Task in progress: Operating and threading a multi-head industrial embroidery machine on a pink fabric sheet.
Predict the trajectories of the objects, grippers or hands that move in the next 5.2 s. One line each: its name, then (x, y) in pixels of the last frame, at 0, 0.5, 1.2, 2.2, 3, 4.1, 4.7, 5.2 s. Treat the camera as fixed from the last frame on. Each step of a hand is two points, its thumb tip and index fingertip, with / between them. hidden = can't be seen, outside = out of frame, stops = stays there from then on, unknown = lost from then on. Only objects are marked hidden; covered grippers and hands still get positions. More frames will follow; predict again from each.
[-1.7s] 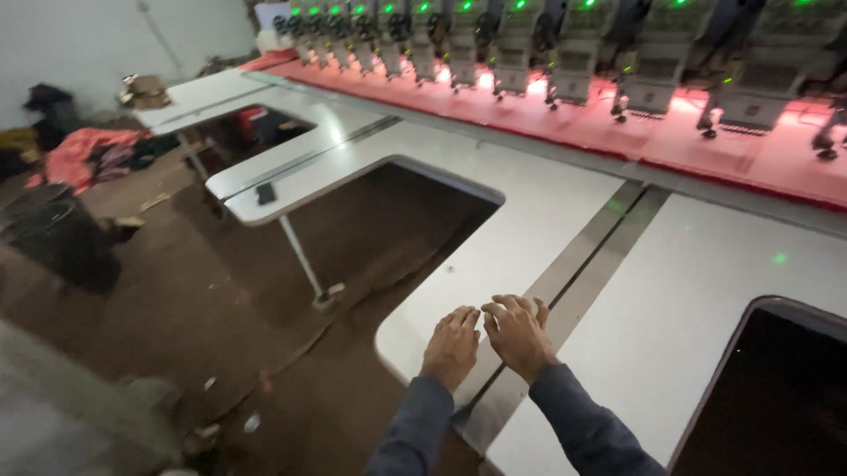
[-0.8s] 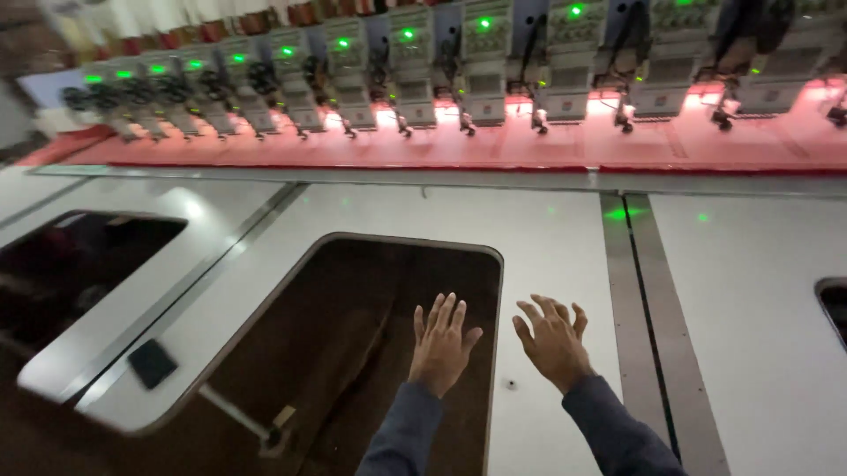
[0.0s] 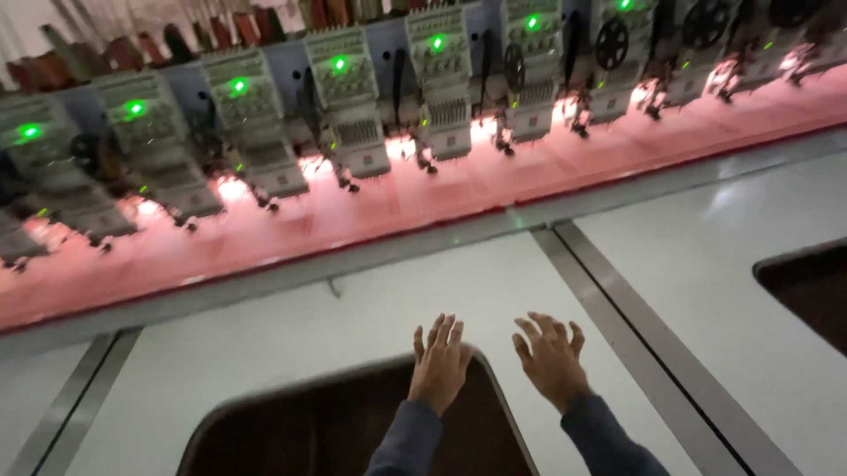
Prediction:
left hand: (469, 345)/(460, 321) (420, 246)/(420, 235) (432, 177)/(432, 178) (439, 173)/(439, 172) (433, 170)/(433, 168) (442, 173)/(443, 174) (450, 179)/(451, 180) (450, 180)/(452, 177)
right hand: (513, 337)/(513, 323) (450, 240)/(454, 236) (459, 186)/(456, 184) (457, 184)/(455, 184) (450, 176)/(449, 178) (450, 171)/(449, 174) (453, 158)/(451, 161) (443, 145)/(445, 147)

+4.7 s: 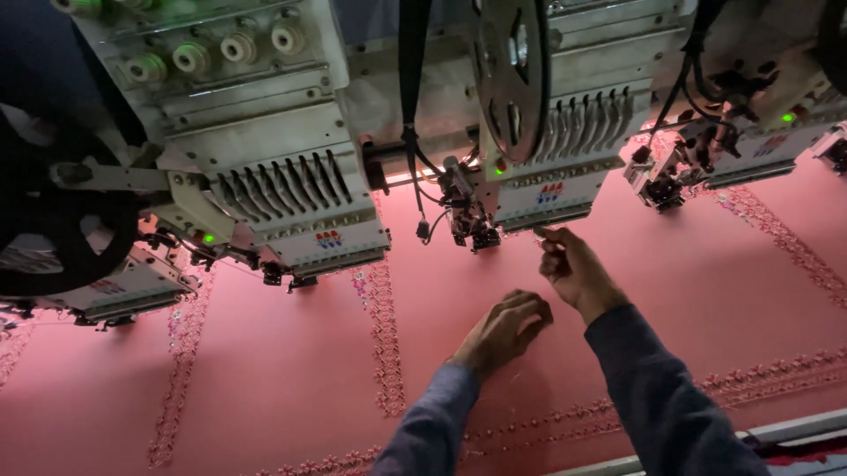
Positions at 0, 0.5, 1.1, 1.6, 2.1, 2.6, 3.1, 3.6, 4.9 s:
thin pale thread strand: (540, 271) (518, 250) (488, 390) (567, 387) (567, 387) (567, 387) (567, 387) (567, 387) hidden
thin pale thread strand: hidden hidden hidden hidden (400, 246) (418, 269) (439, 301) (428, 371) hidden
left hand: (547, 311)/(549, 310) (544, 306)/(552, 307) (514, 324)/(517, 301) (365, 269)/(366, 266) (408, 253)/(408, 248) (428, 291)/(430, 286) (452, 374)/(453, 374) (378, 334)/(384, 334) (360, 270)/(360, 264)
right hand: (546, 228)/(538, 228) (538, 213)/(541, 216) (542, 234)/(543, 233) (482, 307)/(472, 303) (500, 303)/(495, 299) (467, 296)/(459, 289) (426, 241)/(420, 236) (455, 262)/(454, 261) (438, 312)/(432, 310)

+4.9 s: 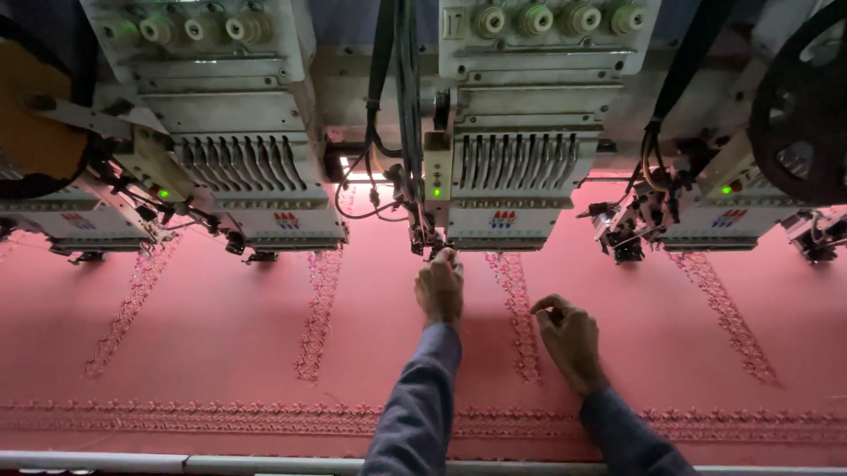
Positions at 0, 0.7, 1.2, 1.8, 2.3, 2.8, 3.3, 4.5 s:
thin pale thread strand: (447, 254) (439, 271) (452, 249) (476, 298) (473, 299) (395, 320) (332, 377) hidden
left hand: (458, 263)/(459, 257) (443, 274)/(446, 267) (458, 251)/(459, 247) (476, 324)/(477, 325) (470, 347)/(475, 349) (385, 299)/(387, 302) (293, 320)/(315, 313) (277, 264)/(275, 254)
right hand: (541, 316)/(533, 313) (483, 294)/(481, 294) (482, 296)/(479, 297) (484, 286)/(476, 290) (470, 252)/(473, 240) (399, 341)/(407, 328) (369, 295)/(362, 302) (354, 313)/(351, 318)

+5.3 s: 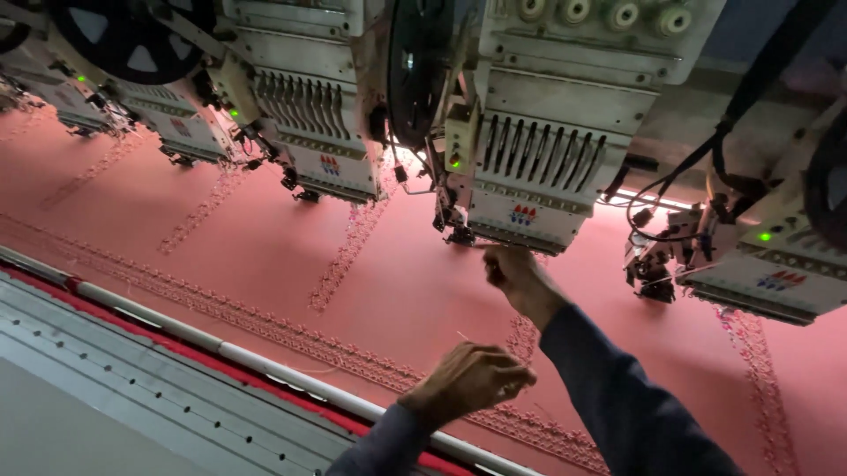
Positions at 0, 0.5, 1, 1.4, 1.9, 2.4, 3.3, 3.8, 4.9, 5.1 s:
thin pale thread strand: (470, 340) (512, 345) hidden hidden hidden hidden hidden hidden hidden hidden
left hand: (523, 376)/(535, 372) (500, 357)/(512, 354) outside outside unknown
right hand: (486, 244)/(477, 239) (485, 255)/(483, 247) outside outside unknown

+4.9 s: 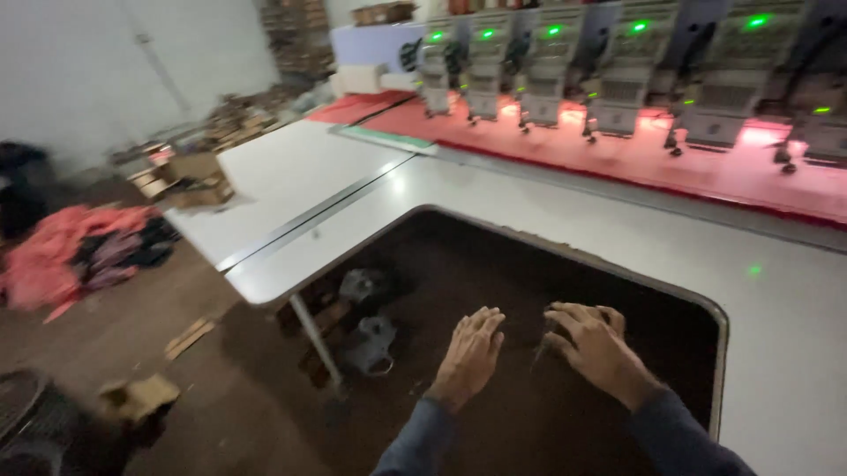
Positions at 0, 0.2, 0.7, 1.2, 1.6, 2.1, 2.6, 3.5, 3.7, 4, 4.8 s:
thin pale thread strand: hidden hidden hidden hidden hidden hidden (802, 190) (819, 200) (835, 196) (824, 184) (762, 205)
left hand: (504, 336)/(506, 316) (549, 332)/(552, 314) (655, 281)/(661, 267) (778, 222)/(788, 224) (777, 188)/(782, 197) (783, 187)/(787, 198) (802, 190)/(805, 188) (819, 211)/(812, 210) (830, 210)/(836, 209) (819, 190)/(822, 193) (758, 207)/(768, 203)
right hand: (552, 335)/(549, 314) (606, 334)/(605, 317) (716, 300)/(724, 288) (805, 220)/(777, 201) (825, 189)/(821, 190) (802, 200)/(809, 198) (801, 211)/(804, 209) (820, 189)/(817, 192) (831, 179)/(831, 182) (828, 166)/(832, 168) (790, 207)/(809, 218)

